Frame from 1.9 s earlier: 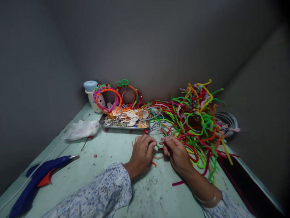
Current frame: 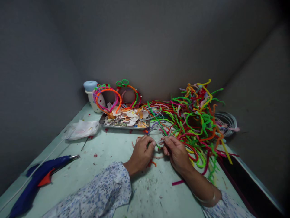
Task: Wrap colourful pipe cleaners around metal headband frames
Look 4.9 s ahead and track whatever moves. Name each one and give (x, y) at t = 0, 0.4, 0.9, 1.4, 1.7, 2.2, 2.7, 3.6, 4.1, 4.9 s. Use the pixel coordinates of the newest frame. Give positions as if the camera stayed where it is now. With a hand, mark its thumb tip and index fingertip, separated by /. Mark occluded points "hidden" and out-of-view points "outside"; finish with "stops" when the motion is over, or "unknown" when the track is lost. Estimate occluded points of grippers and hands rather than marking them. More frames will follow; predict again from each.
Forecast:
green pipe cleaner: (159, 148) (159, 147) (155, 145) (154, 144) (154, 144) (153, 144) (153, 145) (152, 144) (152, 142) (153, 140)

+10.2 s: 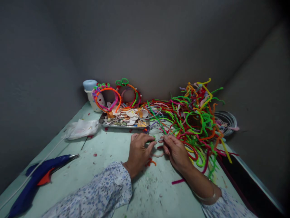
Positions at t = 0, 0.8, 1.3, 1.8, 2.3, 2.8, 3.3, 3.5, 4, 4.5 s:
green pipe cleaner: (154, 138) (155, 144) (155, 146) (156, 146) (156, 146) (155, 147) (156, 146) (156, 146) (154, 144) (153, 143)
left hand: (155, 142)/(155, 141) (156, 143)/(156, 144) (155, 142)/(156, 143) (155, 142)/(157, 145) (154, 141)/(155, 144) (154, 141)/(156, 147) (154, 141)/(156, 145) (154, 141)/(156, 146) (154, 146)/(156, 145) (153, 144)/(155, 142)

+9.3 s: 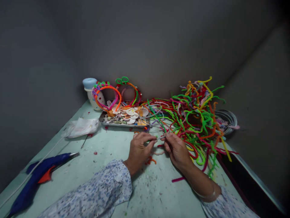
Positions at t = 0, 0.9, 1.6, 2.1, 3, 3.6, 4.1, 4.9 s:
green pipe cleaner: (155, 137) (154, 139) hidden hidden (154, 141) (156, 140) (157, 141) (157, 144)
left hand: (156, 141)/(157, 139) (155, 141)/(157, 140) (155, 141)/(157, 143) (155, 142)/(157, 143) (154, 140)/(156, 142) (155, 139)/(156, 140) (155, 139)/(156, 140) (156, 142)/(159, 147)
right hand: (166, 134)/(164, 138) (166, 134)/(164, 139) (165, 135)/(164, 140) (165, 135)/(164, 140) (162, 137)/(158, 137) (158, 141)/(159, 141) (159, 141)/(159, 140) (163, 135)/(162, 141)

